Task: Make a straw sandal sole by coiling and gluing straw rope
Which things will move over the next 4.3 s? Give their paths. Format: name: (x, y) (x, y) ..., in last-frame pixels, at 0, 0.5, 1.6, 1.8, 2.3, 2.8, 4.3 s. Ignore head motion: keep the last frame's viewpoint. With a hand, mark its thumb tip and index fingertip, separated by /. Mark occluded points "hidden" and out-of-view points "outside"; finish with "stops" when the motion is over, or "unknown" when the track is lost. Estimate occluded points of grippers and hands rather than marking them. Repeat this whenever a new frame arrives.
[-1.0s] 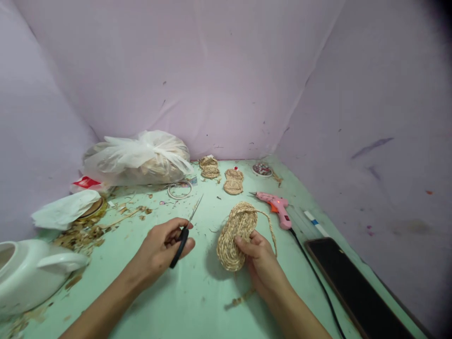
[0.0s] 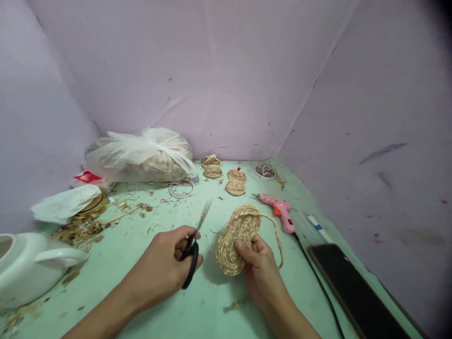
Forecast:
black-handled scissors: (195, 240) (195, 233) (212, 258) (212, 261) (210, 262) (209, 264) (209, 268)
coiled straw sandal sole: (237, 239) (218, 257) (248, 233) (249, 233) (247, 235) (241, 241) (241, 243)
loose length of braided straw rope: (278, 240) (264, 256) (289, 231) (290, 231) (287, 232) (282, 241) (273, 236)
left hand: (202, 258)/(200, 251) (205, 249)/(201, 235) (202, 285)/(210, 289) (202, 286)/(210, 292) (197, 289)/(207, 291) (203, 285)/(208, 279) (194, 291)/(210, 291)
right hand: (235, 242)/(235, 233) (217, 260)/(215, 246) (242, 239)/(247, 218) (243, 238)/(249, 216) (242, 241)/(246, 221) (236, 246)/(240, 227) (237, 243)/(238, 230)

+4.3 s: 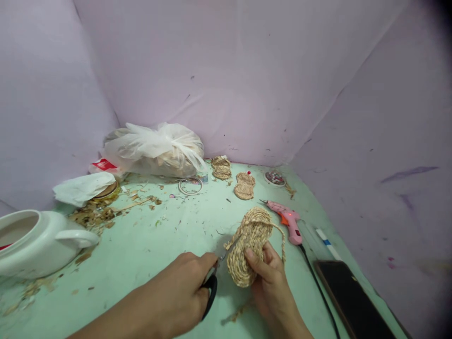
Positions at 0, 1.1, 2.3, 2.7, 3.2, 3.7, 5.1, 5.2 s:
black-handled scissors: (215, 267) (200, 261) (206, 258) (211, 261) (217, 262) (218, 261) (154, 218) (155, 218)
coiled straw sandal sole: (249, 247) (224, 262) (231, 267) (234, 264) (237, 264) (236, 263) (244, 264) (244, 264)
loose length of braided straw rope: (283, 245) (284, 313) hidden outside outside outside (300, 272) (299, 273)
left hand: (201, 288)/(215, 290) (185, 276)/(187, 282) (188, 276)/(198, 261) (198, 277)/(201, 270) (209, 274)/(205, 273) (206, 276)/(203, 277) (148, 230)/(144, 231) (149, 227)/(145, 228)
right hand: (246, 247)/(246, 233) (232, 236)/(220, 242) (230, 237)/(220, 237) (232, 234)/(223, 233) (238, 236)/(232, 233) (239, 235)/(232, 234) (270, 206)/(257, 197) (264, 213)/(253, 200)

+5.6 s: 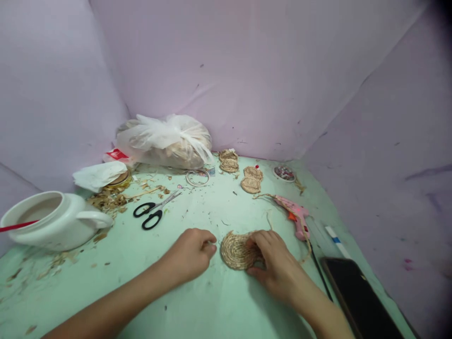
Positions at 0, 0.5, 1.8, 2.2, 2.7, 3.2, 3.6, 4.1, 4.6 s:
coiled straw sandal sole: (245, 250) (231, 262) (223, 276) (224, 276) (224, 276) (224, 268) (234, 257) (222, 247) (215, 242)
pink hot glue gun: (295, 212) (295, 212) (295, 212) (295, 212) (295, 212) (295, 212) (295, 212) (295, 212) (287, 221)
left hand: (212, 246)/(215, 253) (212, 247)/(209, 253) (219, 278)/(224, 285) (220, 280)/(224, 293) (220, 278)/(223, 293) (218, 268)/(221, 268) (214, 248)/(214, 249) (210, 241)/(204, 237) (201, 237)/(196, 233)
right hand: (254, 270)/(245, 247) (238, 274)/(236, 254) (235, 276)/(231, 281) (236, 281)/(230, 280) (234, 280)/(230, 286) (235, 269)/(228, 263) (295, 245)/(294, 234) (321, 228)/(321, 232) unknown

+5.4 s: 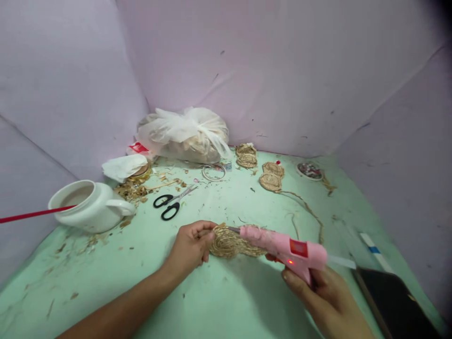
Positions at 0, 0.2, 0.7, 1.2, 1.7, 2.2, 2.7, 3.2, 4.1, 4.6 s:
pink hot glue gun: (290, 250) (287, 249) (279, 245) (280, 246) (283, 246) (308, 260) (305, 269) (298, 266) stops
left hand: (220, 231)/(219, 231) (220, 233)/(220, 234) (221, 234)/(220, 233) (221, 234)/(220, 234) (222, 234)/(221, 233) (212, 237)/(217, 234) (211, 239)/(219, 235) (212, 243)/(221, 238) stops
right hand: (287, 267)/(279, 264) (283, 269)/(277, 271) (277, 265)/(275, 269) (277, 264)/(274, 266) (281, 265)/(279, 267) (295, 279)/(283, 265) (299, 293)/(287, 265) (296, 291)/(284, 269) (296, 291)/(288, 273) (298, 291)/(287, 269)

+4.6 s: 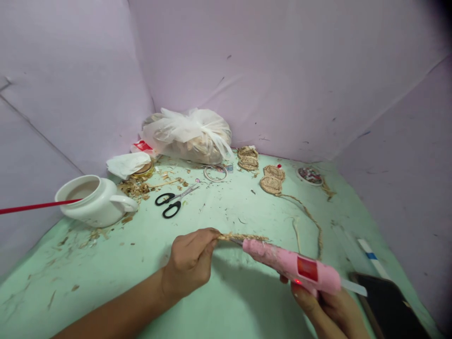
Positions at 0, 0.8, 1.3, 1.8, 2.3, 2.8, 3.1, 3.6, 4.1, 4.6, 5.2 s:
coiled straw sandal sole: (239, 239) (241, 240) (241, 238) (241, 238) (238, 244) (232, 252) (231, 251) (230, 252) (232, 253) (229, 252) (225, 251)
pink hot glue gun: (297, 268) (303, 264) (304, 269) (294, 266) (309, 228) (295, 223) stops
left hand: (212, 241)/(222, 238) (213, 242)/(223, 239) (213, 241)/(223, 239) (213, 242)/(224, 239) (211, 235)/(212, 235) (201, 239)/(203, 240) (202, 236)/(206, 236) (201, 261)/(211, 248) (205, 243)/(211, 237) stops
right hand: (293, 291)/(284, 270) (301, 289)/(290, 277) (301, 292)/(289, 276) (294, 289)/(281, 273) (308, 241)/(304, 252) (274, 239)/(270, 233) (233, 260)/(225, 258) (238, 267)/(239, 248) (243, 270)/(240, 241) (241, 267)/(233, 242) (229, 262)/(223, 248)

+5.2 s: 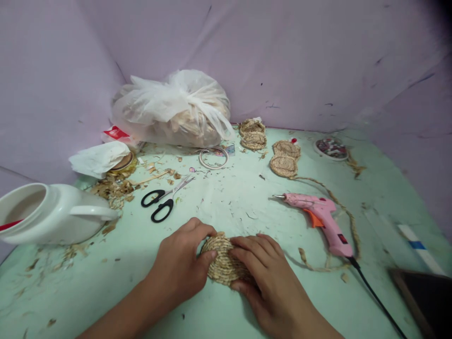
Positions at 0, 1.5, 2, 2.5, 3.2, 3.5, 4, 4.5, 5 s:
coiled straw sandal sole: (232, 261) (266, 278) (262, 250) (257, 248) (257, 250) (256, 249) (255, 247) (258, 257) (263, 276)
left hand: (209, 250)/(216, 242) (198, 279)/(221, 268) (215, 254)/(222, 257) (220, 253)/(222, 251) (217, 251)/(219, 258) (218, 251)/(221, 258) (218, 250)/(221, 257) (216, 257)/(224, 254) (216, 272)/(225, 268)
right hand: (238, 275)/(228, 258) (282, 287)/(273, 265) (285, 256)/(286, 246) (279, 258)/(282, 249) (277, 256)/(282, 253) (276, 255)/(282, 254) (277, 253)/(281, 254) (283, 262)/(284, 260) (303, 281)/(287, 276)

